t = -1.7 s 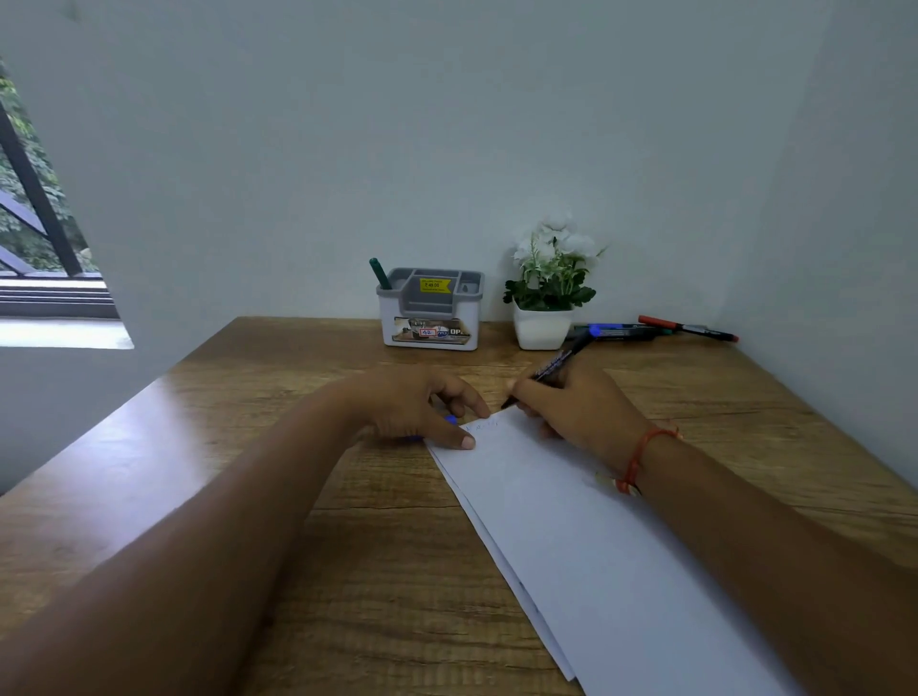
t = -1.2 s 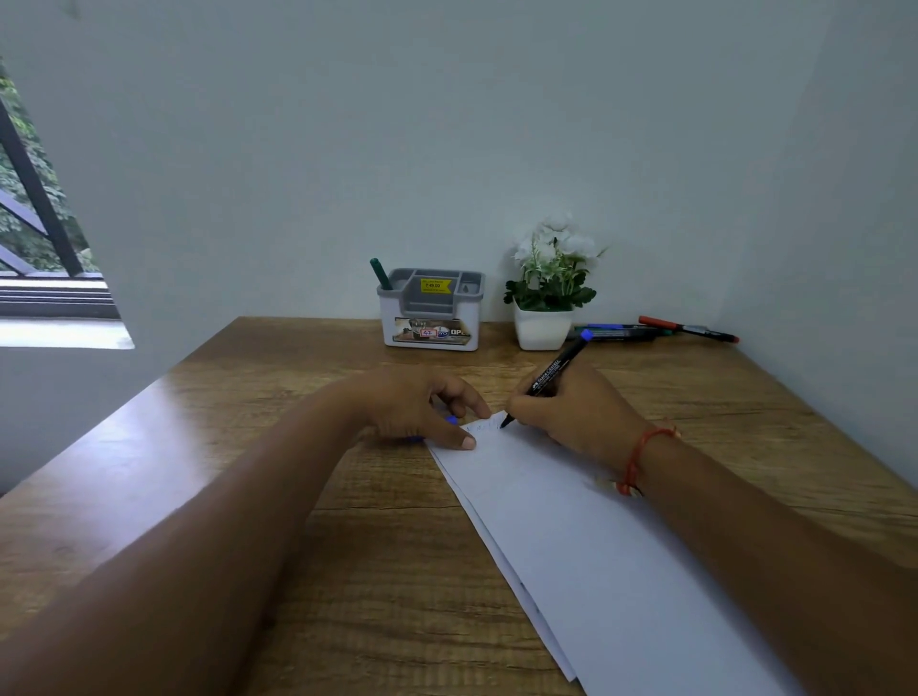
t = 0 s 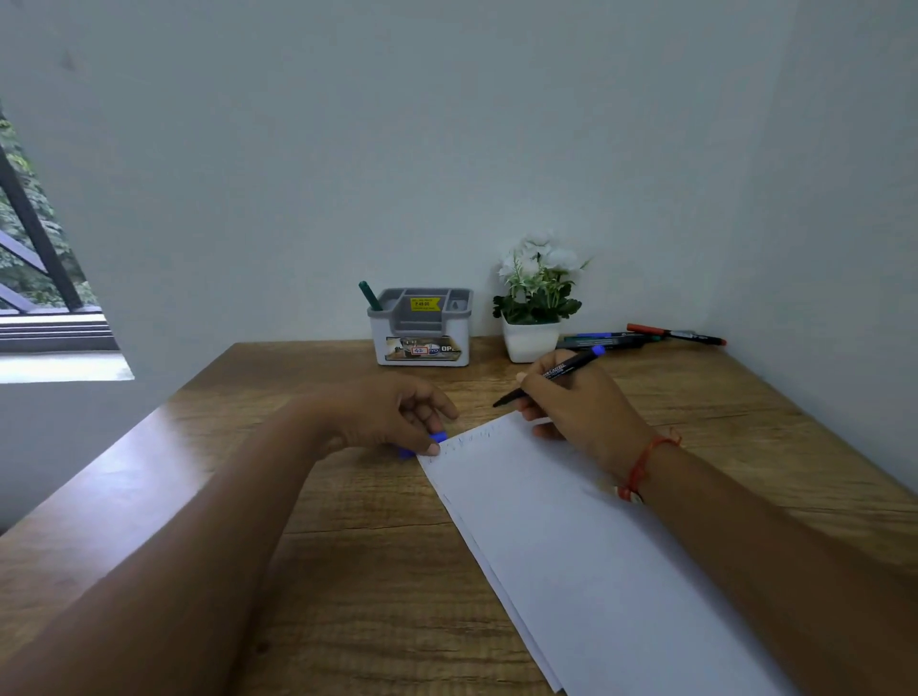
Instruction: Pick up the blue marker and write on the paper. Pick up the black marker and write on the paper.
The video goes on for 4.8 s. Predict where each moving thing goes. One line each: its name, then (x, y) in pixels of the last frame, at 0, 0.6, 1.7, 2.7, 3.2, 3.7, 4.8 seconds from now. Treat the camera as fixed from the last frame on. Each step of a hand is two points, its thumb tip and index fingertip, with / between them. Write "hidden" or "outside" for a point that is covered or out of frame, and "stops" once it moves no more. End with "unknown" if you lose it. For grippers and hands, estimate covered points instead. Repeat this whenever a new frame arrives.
blue marker: (552, 375) (540, 367) (527, 382) (436, 284) (470, 287) (449, 281) (459, 300)
blue marker cap: (427, 442) (443, 397) (479, 394) (411, 266) (449, 270) (437, 262) (459, 295)
left hand: (436, 452)/(455, 419) (446, 396)/(458, 380) (481, 402)/(486, 391) (429, 278)/(424, 274) (461, 273)/(455, 281) (442, 271)/(439, 277) (491, 436)/(500, 428)
right hand: (519, 372)/(521, 385) (528, 349)/(516, 363) (509, 376)/(502, 383) (503, 414)/(487, 415) (500, 412)/(486, 405) (496, 414)/(485, 404) (556, 365)/(541, 357)

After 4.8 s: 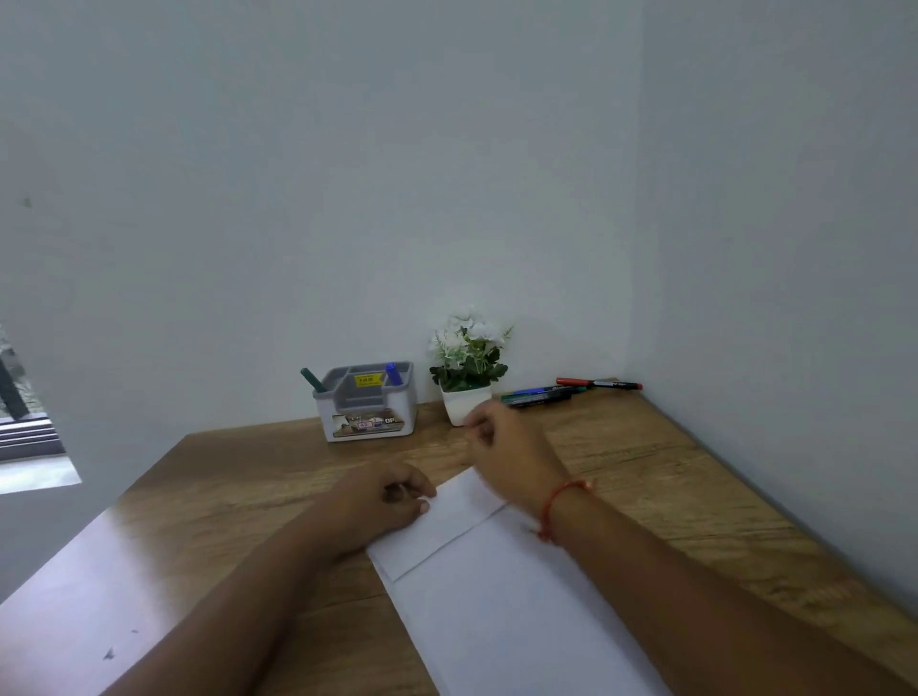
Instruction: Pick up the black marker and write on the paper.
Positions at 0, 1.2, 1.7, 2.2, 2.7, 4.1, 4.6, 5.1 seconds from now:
black marker: (539, 399) (514, 391) (479, 419) (467, 440) (488, 433) (486, 453) stops
black marker cap: hidden hidden (451, 450) (422, 454) (440, 451) (398, 492) stops
left hand: (426, 503)/(435, 494) (427, 504)/(436, 492) (430, 502)/(431, 473) (438, 465)/(443, 451) (439, 460)/(458, 436) (433, 507)/(434, 486) stops
right hand: (478, 430)/(466, 424) (520, 399)/(520, 392) (475, 401)/(479, 408) (443, 425)/(451, 430) (449, 426)/(446, 446) (447, 463)/(451, 465) (449, 471)/(459, 484) (450, 472)/(461, 485)

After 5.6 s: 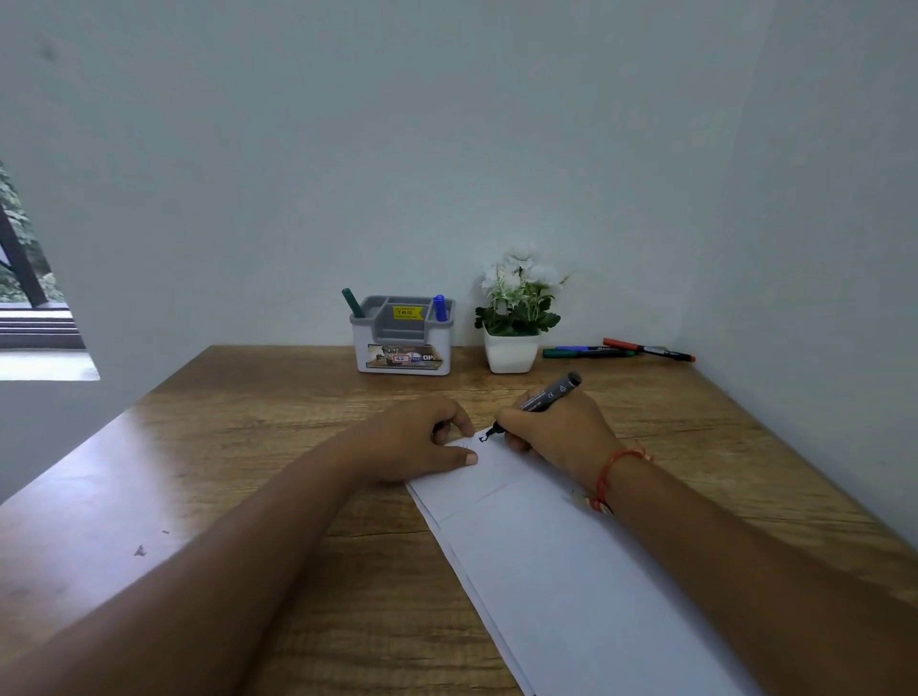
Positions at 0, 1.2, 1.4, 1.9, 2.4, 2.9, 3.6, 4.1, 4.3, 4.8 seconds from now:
black marker: (538, 402) (544, 399) (544, 399) (548, 398) (550, 396) (564, 393) stops
right hand: (506, 415)/(510, 432) (508, 410)/(517, 425) (510, 410)/(519, 425) (515, 409)/(523, 425) (517, 406)/(526, 422) (530, 403)/(540, 417) (526, 401)/(533, 417) (527, 404)/(535, 417) (528, 406)/(536, 423) (530, 402)/(539, 415)

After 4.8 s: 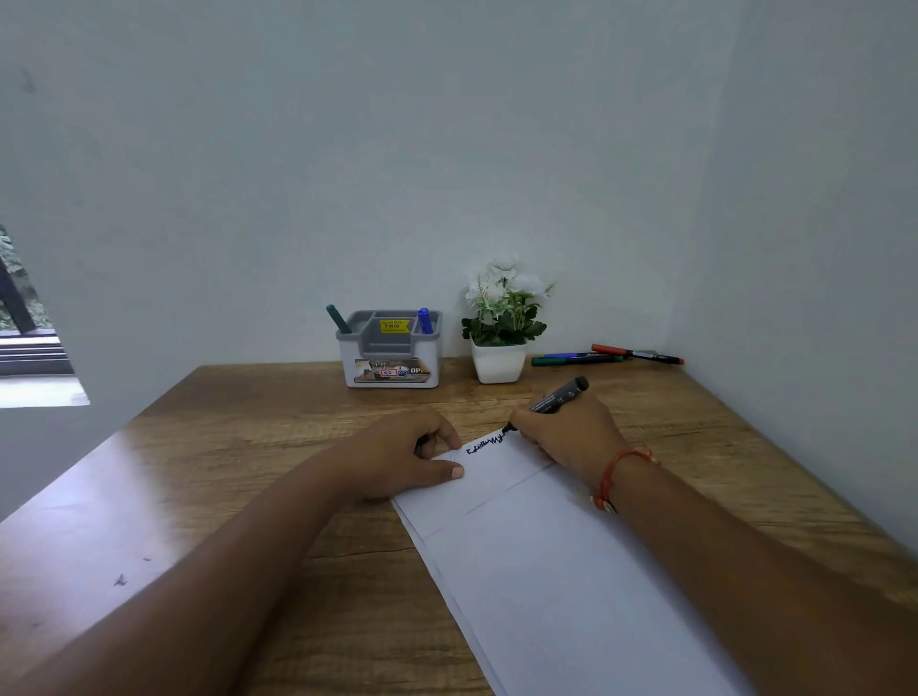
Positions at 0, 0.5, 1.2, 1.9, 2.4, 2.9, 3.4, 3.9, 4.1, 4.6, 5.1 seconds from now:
black marker: (548, 405) (553, 402) (554, 401) (557, 400) (539, 391) (522, 387) (516, 387) (468, 316) (348, 290) (370, 314) (371, 328)
black marker cap: (423, 442) (422, 441) (422, 442) (422, 443) (416, 414) (442, 408) (465, 403) (423, 331) (302, 304) (352, 296) (360, 319)
left hand: (462, 464)/(464, 440) (462, 464)/(464, 440) (462, 464)/(463, 442) (463, 465)/(464, 443) (440, 432)/(446, 396) (449, 427)/(446, 385) (458, 422)/(464, 401) (413, 343)/(411, 330) (330, 299)/(322, 287) (359, 301)/(348, 279) (363, 329)/(369, 324)
right hand: (516, 413)/(526, 425) (518, 409)/(530, 425) (521, 408)/(533, 425) (523, 403)/(533, 416) (504, 388)/(508, 385) (499, 369)/(485, 388) (494, 373)/(493, 395) (514, 336)/(493, 347) (521, 354)/(511, 368) (520, 363)/(517, 379) (513, 367)/(514, 382)

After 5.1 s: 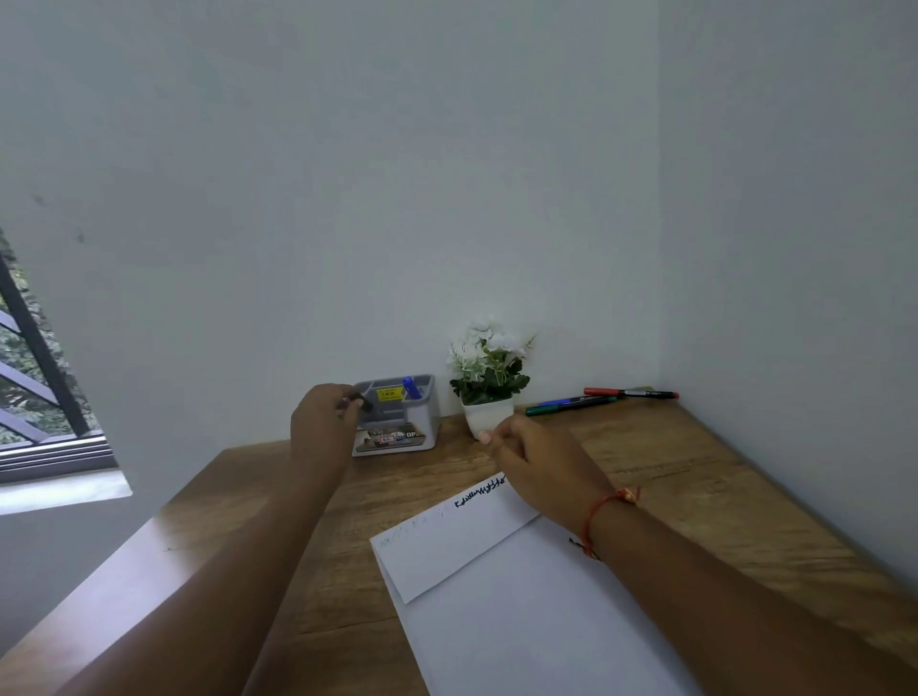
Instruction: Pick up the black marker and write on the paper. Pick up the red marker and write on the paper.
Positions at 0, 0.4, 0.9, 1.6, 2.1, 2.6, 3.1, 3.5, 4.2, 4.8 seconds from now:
red marker: (631, 392) (631, 392) (631, 392) (626, 395) (534, 366) (492, 462) (519, 448) (556, 424) (545, 446) (546, 448)
red marker cap: (601, 390) (601, 390) (601, 390) (605, 389) (508, 351) (461, 451) (424, 423) hidden hidden hidden
left hand: (352, 405)/(358, 398) (412, 447)/(413, 440) (429, 473)/(431, 468) (438, 470)/(439, 469) (442, 449)/(438, 430) (450, 435)/(460, 450) (402, 414)/(415, 415) (442, 456)/(462, 459) (495, 513)/(499, 483) (497, 511)/(500, 482)
right hand: (483, 428)/(492, 440) (502, 424)/(516, 428) (605, 410)/(608, 396) (635, 397)/(632, 392) (522, 359)/(511, 357) (466, 452)/(454, 461) (514, 432)/(500, 428) (518, 428)/(512, 435) (521, 470)/(525, 488) (524, 469)/(532, 490)

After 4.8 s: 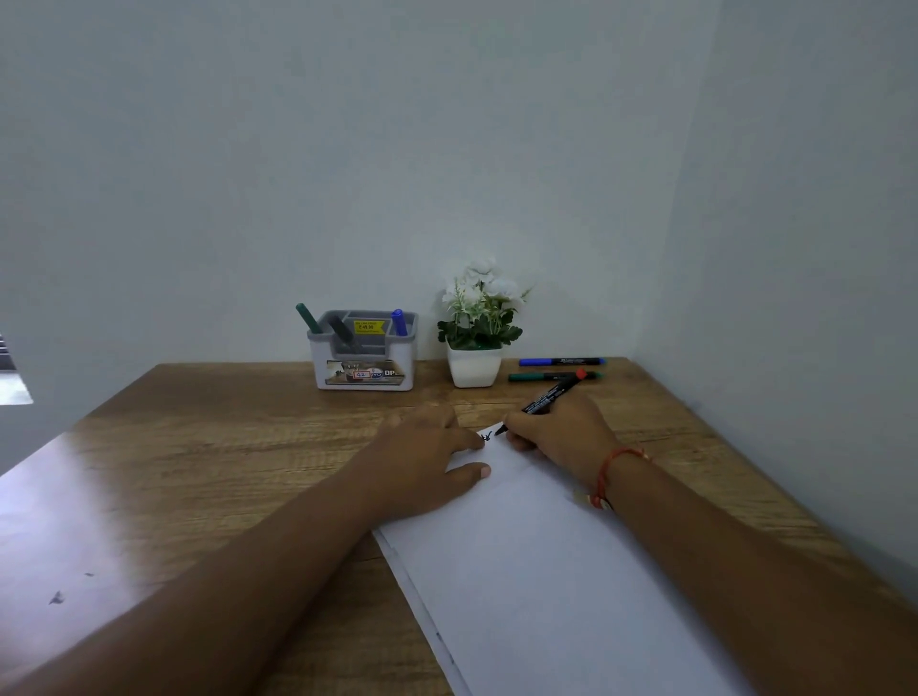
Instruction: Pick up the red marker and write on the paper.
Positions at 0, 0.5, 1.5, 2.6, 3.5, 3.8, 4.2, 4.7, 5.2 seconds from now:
red marker: (541, 402) (550, 397) (548, 395) (550, 396) (549, 383) (547, 380) (551, 381) stops
right hand: (514, 420)/(519, 442) (517, 414)/(520, 429) (518, 419)/(527, 434) (522, 416)/(532, 426) (517, 406)/(533, 420) (518, 405)/(526, 415) (521, 403)/(529, 415) (523, 404)/(533, 409) (522, 408)/(525, 412)

